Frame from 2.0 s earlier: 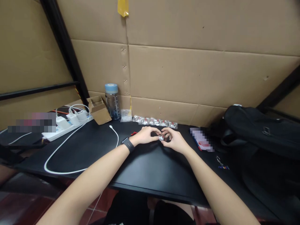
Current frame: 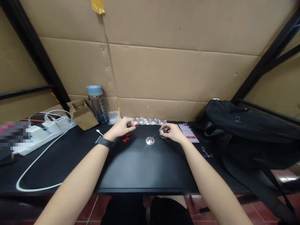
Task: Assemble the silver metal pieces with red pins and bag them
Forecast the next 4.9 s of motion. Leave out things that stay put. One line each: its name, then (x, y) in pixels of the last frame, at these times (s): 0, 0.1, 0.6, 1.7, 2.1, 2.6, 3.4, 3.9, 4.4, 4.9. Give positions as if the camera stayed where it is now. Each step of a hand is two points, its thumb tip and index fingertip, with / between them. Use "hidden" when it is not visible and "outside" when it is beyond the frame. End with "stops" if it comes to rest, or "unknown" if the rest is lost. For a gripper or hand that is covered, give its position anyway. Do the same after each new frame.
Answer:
round silver metal piece: (163, 131) (161, 129) (152, 128) (151, 129) (152, 129) (153, 129) (152, 128) (153, 129) (151, 136) (153, 133)
small red pin: (135, 127) (141, 128) (150, 129) (151, 130) (152, 129) (152, 129) (152, 129) (152, 129) (151, 135) (154, 132)
left hand: (136, 128)/(134, 128) (141, 129)/(138, 129) (149, 129)/(149, 129) (149, 129)/(150, 130) (150, 129)/(150, 129) (151, 129)/(151, 130) (150, 128)/(151, 129) (150, 127)/(150, 128) (153, 142)/(153, 136) (134, 127)/(136, 127)
right hand: (162, 135)/(161, 130) (160, 133)/(160, 127) (152, 134)/(154, 123) (151, 135)/(153, 126) (154, 130)/(153, 130) (153, 133)/(152, 130) (152, 131)/(152, 130) (153, 131)/(153, 132) (154, 136)/(153, 137) (157, 132)/(157, 133)

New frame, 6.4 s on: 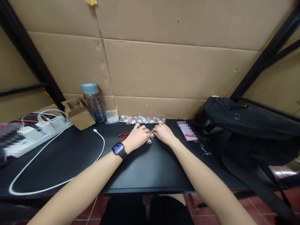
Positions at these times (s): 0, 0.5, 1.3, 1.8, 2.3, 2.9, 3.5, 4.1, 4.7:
round silver metal piece: (150, 140) (146, 129) (146, 127) (148, 127) (155, 124) (160, 125) (162, 127) (162, 132) (159, 136)
round silver metal piece: (152, 134) (151, 132) (151, 127) (150, 126) (155, 124) (161, 125) (163, 127) (162, 132) (160, 136)
small clear plastic bag: hidden hidden hidden hidden (113, 115) (124, 116) (150, 132) stops
left hand: (151, 138)/(150, 139) (143, 127)/(145, 128) (147, 126)/(147, 127) (147, 127)/(146, 127) (116, 123)/(116, 120) (126, 119)/(127, 119) (149, 140)/(151, 138) unknown
right hand: (154, 132)/(154, 134) (154, 129)/(153, 131) (152, 126)/(153, 128) (151, 129)/(150, 122) (154, 126)/(154, 120) (158, 129)/(156, 120) (161, 132)/(159, 128) (160, 138)/(158, 134) (157, 142)/(156, 138)

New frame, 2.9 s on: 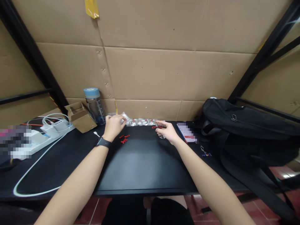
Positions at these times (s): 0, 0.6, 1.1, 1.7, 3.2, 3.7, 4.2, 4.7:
round silver metal piece: (159, 127) (161, 129) (161, 134) (158, 137) (148, 134) (149, 135) (148, 135) (147, 133)
round silver metal piece: (160, 127) (162, 129) (161, 134) (159, 137) (149, 134) (150, 135) (149, 135) (148, 133)
small clear plastic bag: (124, 118) (150, 134) (149, 134) stops
left hand: (125, 121)/(127, 122) (148, 142)/(150, 140) unknown
right hand: (157, 131)/(155, 122) (160, 134)/(159, 130) (159, 139)/(158, 136) (156, 143)/(155, 140) (153, 135)/(152, 136) (154, 134)/(152, 129) (152, 137)/(149, 134) (153, 131)/(154, 135)

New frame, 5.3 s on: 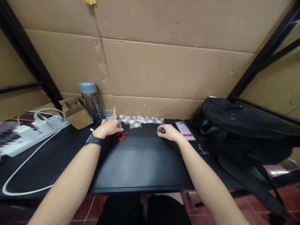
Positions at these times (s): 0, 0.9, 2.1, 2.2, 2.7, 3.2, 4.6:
round silver metal piece: (160, 133) (149, 126) (148, 134) (153, 133) (147, 138) stops
small red pin: (120, 133) (148, 127) (149, 133) (149, 133) (149, 136) stops
round silver metal piece: hidden hidden hidden hidden (159, 132) (160, 128) (147, 126)
small red pin: hidden hidden hidden hidden (125, 134) (140, 129) (146, 127)
left hand: (124, 129)/(121, 130) (148, 129)/(147, 128) (136, 127)/(137, 126) (129, 128)/(128, 129) (127, 133)/(126, 133) (140, 130)/(139, 129) (145, 126)/(145, 128)
right hand: (160, 136)/(158, 131) (150, 131)/(152, 119) (151, 131)/(152, 134) (153, 132)/(154, 134) (159, 135)/(157, 130) (160, 132)/(158, 127) (149, 129)/(146, 130)

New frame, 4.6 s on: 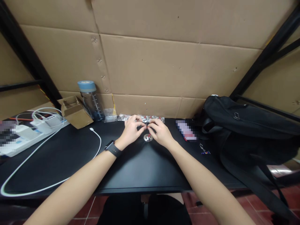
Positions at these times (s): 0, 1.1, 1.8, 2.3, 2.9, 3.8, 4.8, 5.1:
round silver metal piece: (148, 137) (148, 137) (159, 122) (148, 127) (153, 125) (160, 124) (160, 135) (157, 134)
small red pin: (150, 136) (149, 135) (159, 121) hidden hidden hidden hidden hidden
round silver metal piece: (147, 126) (141, 135) (140, 124) (146, 127) (152, 125) (160, 124) (159, 135) (157, 134)
small red pin: (146, 127) (141, 134) hidden hidden hidden hidden hidden hidden
small clear plastic bag: hidden hidden hidden hidden (110, 115) (137, 124) (149, 131) (148, 132)
left hand: (145, 126)/(145, 127) (139, 132)/(139, 136) (141, 124)/(142, 125) (145, 126)/(145, 127) (122, 125)/(122, 120) (138, 132)/(146, 123) (146, 147)/(155, 143) (146, 147)/(155, 143)
right hand: (149, 129)/(147, 129) (151, 136)/(149, 137) (157, 121)/(156, 123) (149, 127)/(150, 127) (154, 124)/(152, 119) (158, 121)/(159, 115) (159, 142)/(159, 139) (155, 141)/(156, 136)

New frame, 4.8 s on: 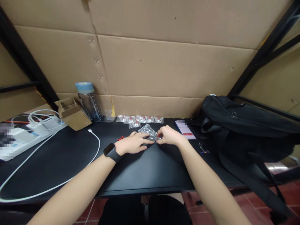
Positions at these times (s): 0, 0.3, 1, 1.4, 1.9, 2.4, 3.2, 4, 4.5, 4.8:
round silver metal piece: (159, 136) (157, 135) (152, 134) (151, 133) (149, 130) (149, 130) (149, 133) (147, 132) (148, 123) (148, 123)
round silver metal piece: (159, 136) (156, 135) (151, 134) (150, 133) (148, 130) (148, 130) (148, 133) (146, 132) (147, 123) (147, 123)
small clear plastic bag: (149, 132) (148, 133) (148, 133) (148, 134) (149, 134) (149, 130) (149, 133) (146, 132) (148, 123) (148, 123)
left hand: (146, 147)/(155, 143) (146, 148)/(155, 144) (144, 148)/(154, 143) (142, 148)/(153, 144) (138, 138)/(148, 135) (146, 131)/(144, 133) (147, 133)/(147, 131) (145, 131)/(141, 133) (126, 135)/(125, 135) (122, 140)/(122, 139)
right hand: (158, 142)/(159, 139) (154, 142)/(155, 137) (154, 138)/(155, 132) (150, 136)/(152, 131) (154, 133)/(151, 130) (154, 131)/(155, 132) (153, 136)/(148, 131) (150, 136)/(148, 136) (155, 132)/(153, 127) (163, 136)/(159, 130)

